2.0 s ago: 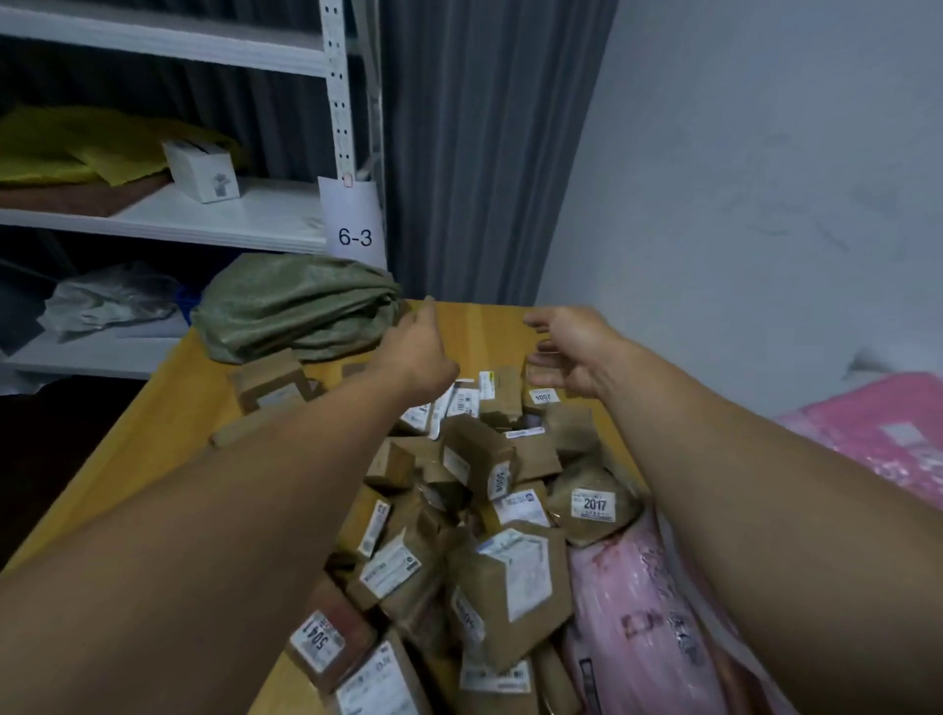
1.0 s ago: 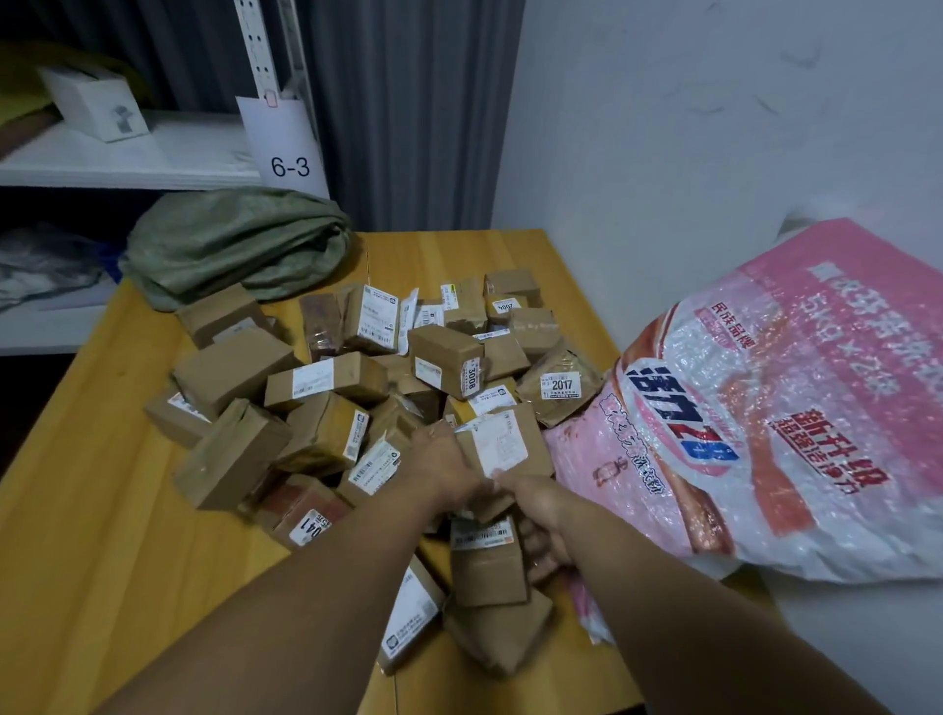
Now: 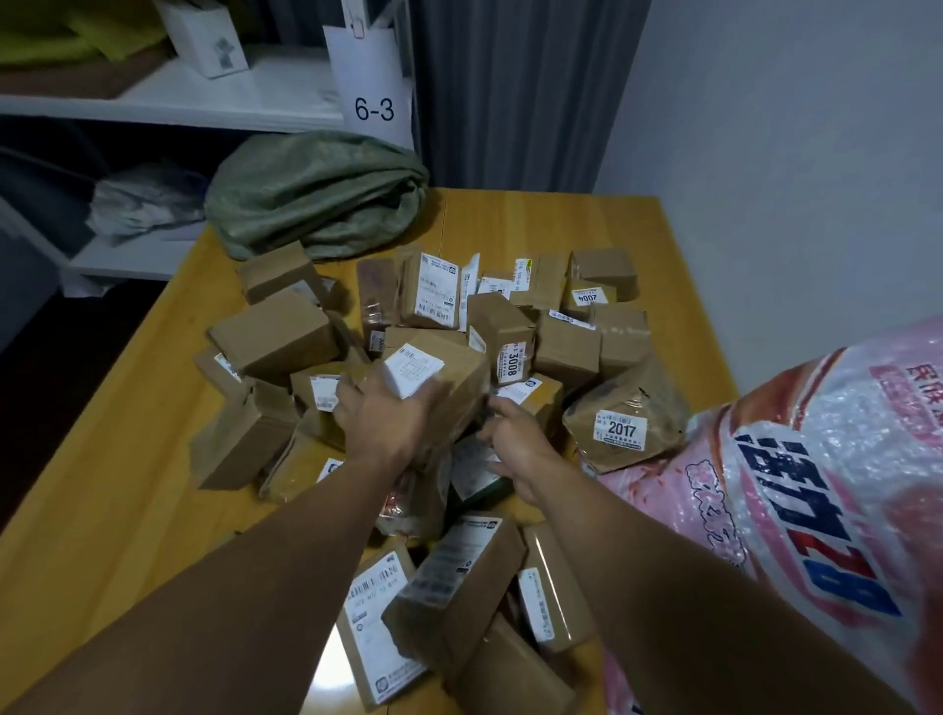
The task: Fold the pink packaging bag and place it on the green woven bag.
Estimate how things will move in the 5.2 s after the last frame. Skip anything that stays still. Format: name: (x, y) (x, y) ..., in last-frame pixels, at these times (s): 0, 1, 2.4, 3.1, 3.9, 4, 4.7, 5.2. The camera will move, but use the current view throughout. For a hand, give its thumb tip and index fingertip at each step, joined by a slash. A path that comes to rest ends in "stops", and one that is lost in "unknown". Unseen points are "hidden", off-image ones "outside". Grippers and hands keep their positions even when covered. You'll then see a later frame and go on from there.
pink and white packaging bag: (810, 509) (810, 509) (810, 509) outside outside outside outside outside
flat brown box with white label: (430, 380) (542, 374) (618, 376) (628, 371) (628, 371) (628, 371) (628, 371) hidden
long taped brown box: (327, 386) (355, 355) (355, 355) hidden hidden hidden hidden hidden
left hand: (437, 378)/(375, 356) (569, 404)/(505, 368) (412, 467)/(397, 423) (628, 497)/(631, 439) (810, 495)/(720, 427) (796, 501)/(711, 431) (816, 401)/(816, 418) (911, 164)/(906, 215)
right hand: (485, 434)/(482, 400) (564, 349)/(581, 375) (562, 423)/(553, 416) (791, 553)/(800, 565) (885, 685)/(871, 695) (876, 680)/(880, 702) outside/(932, 648) outside

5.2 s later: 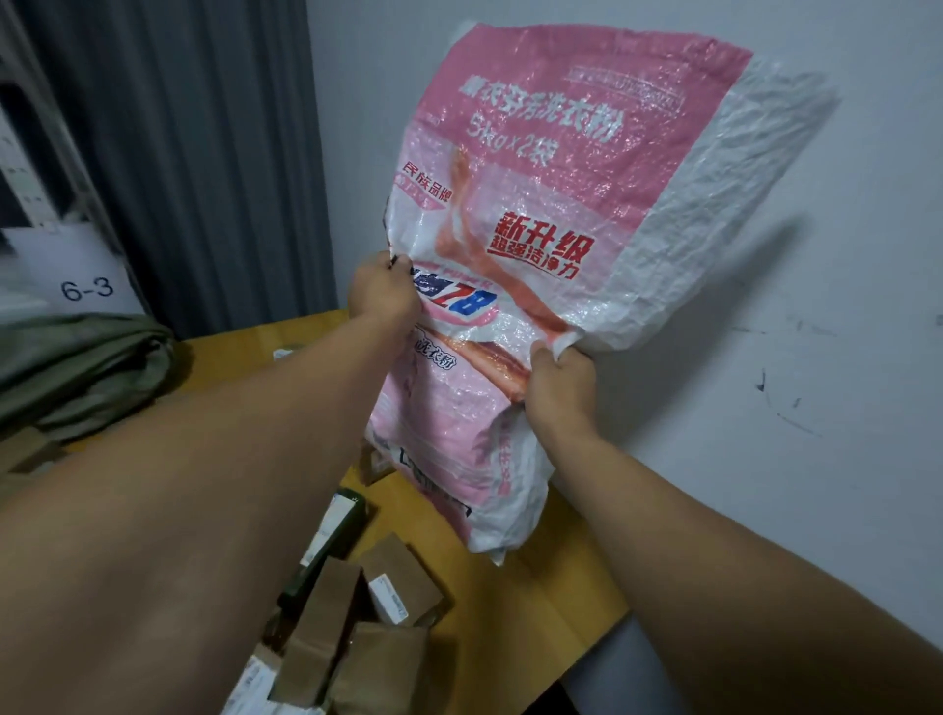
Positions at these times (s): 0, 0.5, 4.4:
pink and white packaging bag: (523, 258) (341, 216) (135, 458)
left hand: (399, 259)/(412, 276) (128, 163)/(158, 191) outside
right hand: (533, 332)/(528, 358) (331, 335)/(328, 353) (181, 345)/(214, 361)

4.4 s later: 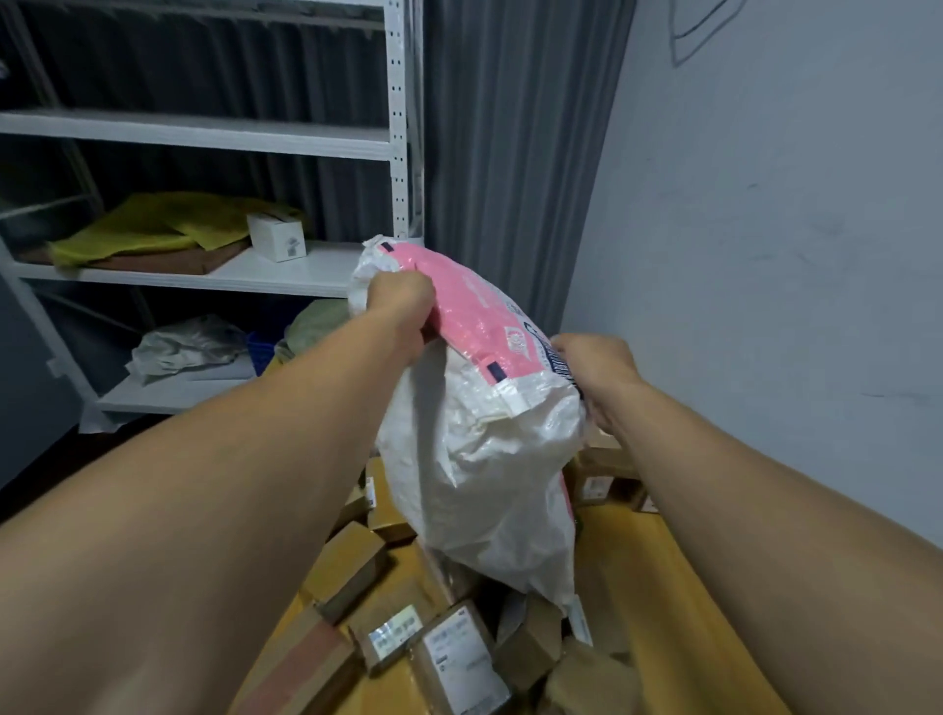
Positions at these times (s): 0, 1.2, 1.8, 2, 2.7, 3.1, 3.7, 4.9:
pink and white packaging bag: (479, 413) (523, 378) (470, 364) (474, 348) (490, 330) (511, 274) (507, 219) (464, 187)
left hand: (426, 298)/(432, 284) (521, 212)/(512, 218) (430, 211)/(434, 201) (442, 199)/(451, 174) (440, 174)/(442, 146) (465, 201)/(399, 206) (426, 205)/(428, 192) (365, 168)/(388, 167)
right hand: (545, 344)/(550, 361) (511, 210)/(497, 213) (503, 230)/(503, 240) (525, 256)/(522, 266) (560, 262)/(557, 265) (620, 211)/(629, 204) (652, 192)/(625, 210) (563, 171)/(530, 190)

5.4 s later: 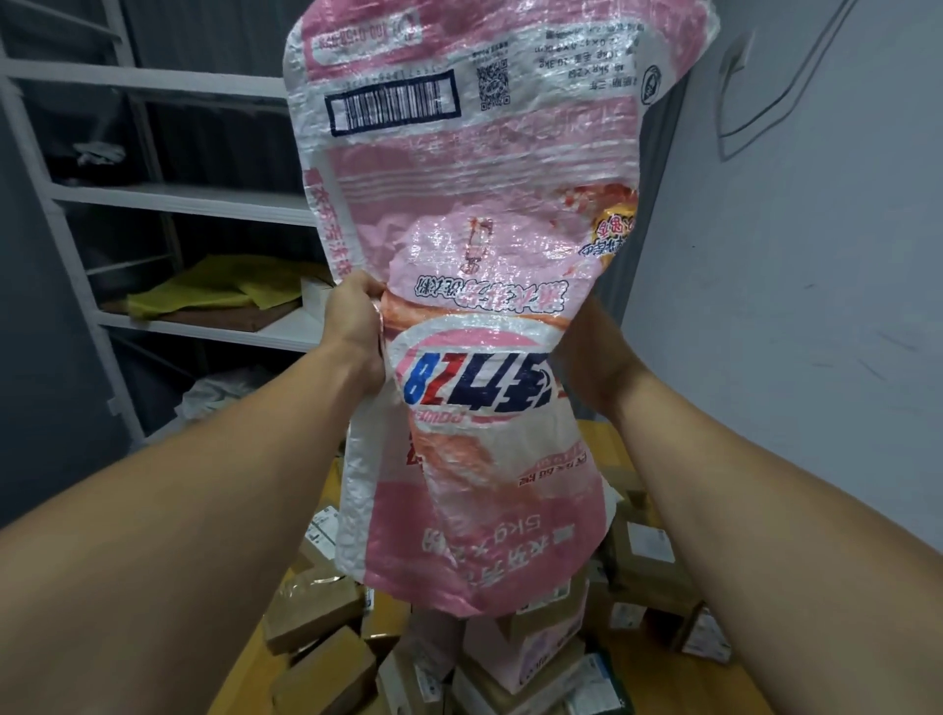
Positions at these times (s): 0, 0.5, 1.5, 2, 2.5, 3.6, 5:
pink and white packaging bag: (471, 310) (478, 330) (489, 323) (452, 312) (438, 396) (478, 413) (533, 397)
left hand: (392, 287)/(420, 290) (420, 298)/(429, 300) (327, 238)/(329, 261) unknown
right hand: (541, 283)/(509, 287) (479, 301)/(470, 288) (665, 240)/(666, 257) (620, 224)/(629, 240) (610, 293)/(615, 291) (597, 343)/(607, 335) (653, 313)/(680, 329)

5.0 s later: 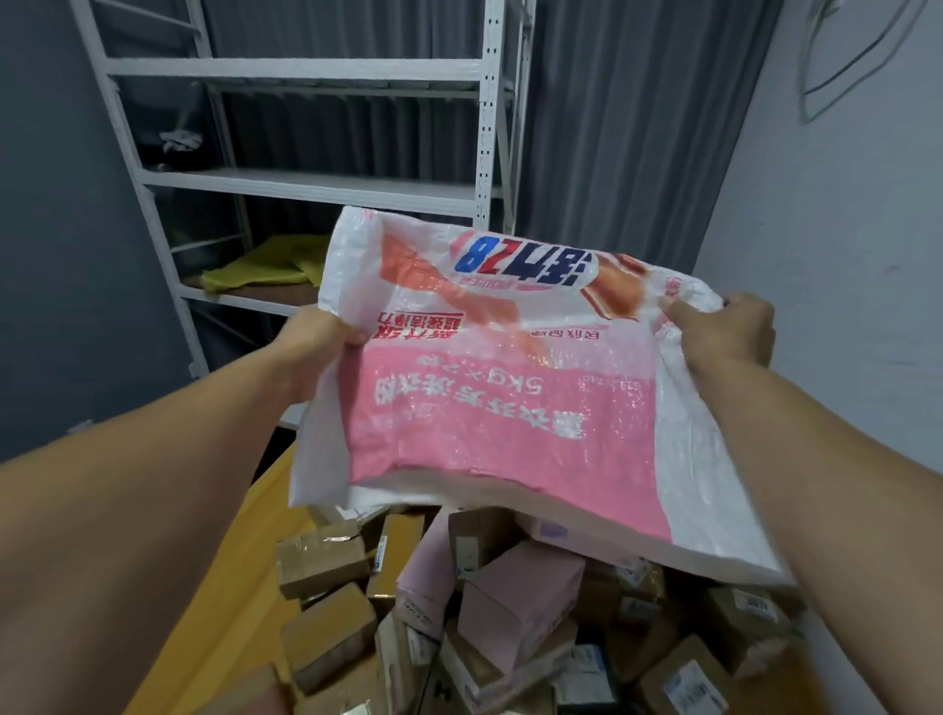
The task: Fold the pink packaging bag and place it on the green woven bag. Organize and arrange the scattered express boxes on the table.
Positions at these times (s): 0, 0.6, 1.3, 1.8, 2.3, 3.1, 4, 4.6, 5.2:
pink and white packaging bag: (523, 376) (446, 287) (436, 325) (434, 394) (436, 373) (436, 310) (430, 342) stops
left hand: (368, 339)/(362, 334) (344, 325)/(337, 311) (335, 347)/(340, 341) (336, 374)/(334, 376) (343, 388)/(345, 373) (338, 317)/(347, 312) (349, 375)/(345, 365) (345, 364)/(335, 353) (348, 363)/(340, 349)
right hand: (663, 291)/(697, 311) (593, 255)/(635, 263) (443, 305)/(438, 327) (444, 400)/(441, 398) (424, 378)/(428, 381) (417, 324)/(421, 327) (415, 383)/(416, 387) (397, 374)/(399, 377) (382, 370)/(381, 377)

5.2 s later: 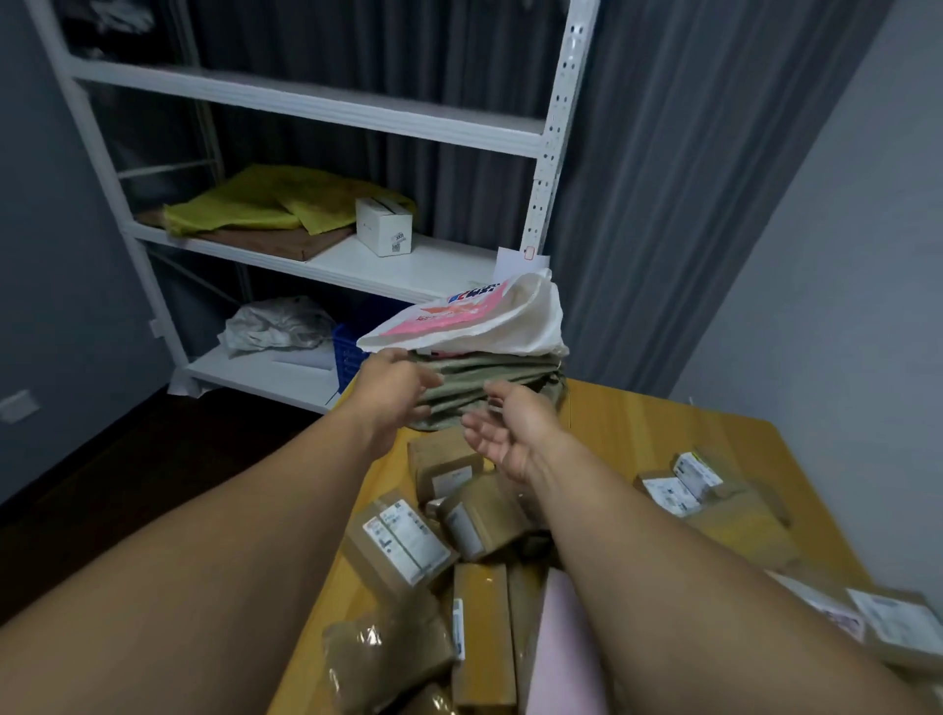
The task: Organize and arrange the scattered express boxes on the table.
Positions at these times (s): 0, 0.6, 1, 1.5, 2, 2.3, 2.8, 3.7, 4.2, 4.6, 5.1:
left hand: (437, 382)/(415, 354) (477, 532)/(457, 514) (391, 700)/(360, 663) outside outside outside outside outside outside outside outside
right hand: (482, 390)/(477, 399) (615, 538)/(601, 547) (522, 713)/outside outside outside outside outside outside outside outside outside

